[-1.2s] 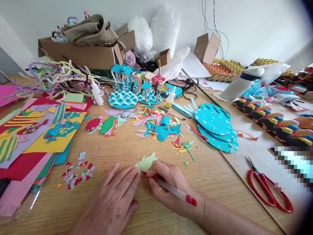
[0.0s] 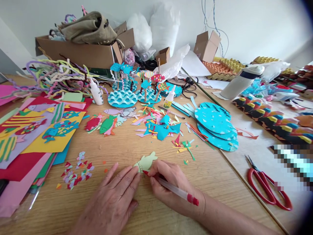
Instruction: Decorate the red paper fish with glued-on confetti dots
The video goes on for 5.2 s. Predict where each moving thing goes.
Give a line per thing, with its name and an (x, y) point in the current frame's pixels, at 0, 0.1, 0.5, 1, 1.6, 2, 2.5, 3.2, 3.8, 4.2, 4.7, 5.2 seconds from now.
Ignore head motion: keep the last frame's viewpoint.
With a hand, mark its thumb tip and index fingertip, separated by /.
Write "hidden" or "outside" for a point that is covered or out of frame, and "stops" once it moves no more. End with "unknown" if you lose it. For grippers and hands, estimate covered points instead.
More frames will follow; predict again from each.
red pen with translucent barrel: (172, 188) (172, 187) (173, 189) (173, 188) (174, 185) (173, 185) (175, 185) (177, 176) (176, 178) (175, 178) (173, 181) (173, 182)
left hand: (132, 193)/(143, 175) (132, 193)/(143, 175) (132, 195)/(143, 176) (131, 196)/(142, 176) (132, 194)/(142, 176) (132, 194)/(142, 176) (132, 196)/(141, 177) (133, 196)/(142, 177) (143, 194)/(147, 177) stops
right hand: (155, 176)/(153, 180) (156, 176)/(153, 180) (157, 178)/(154, 181) (157, 180)/(153, 182) (157, 176)/(154, 178) (157, 176)/(153, 178) (159, 176)/(155, 179) (161, 172)/(159, 175) (159, 175)/(157, 178) (158, 174)/(155, 176) stops

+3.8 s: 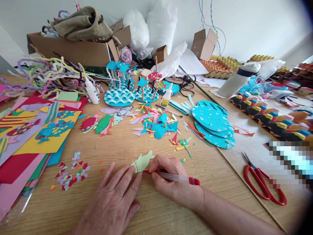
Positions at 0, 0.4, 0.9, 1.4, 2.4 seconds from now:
right hand: (156, 174)/(153, 177) (155, 172)/(152, 175) (153, 173)/(150, 175) (154, 173)/(150, 174) (151, 172)/(148, 173)

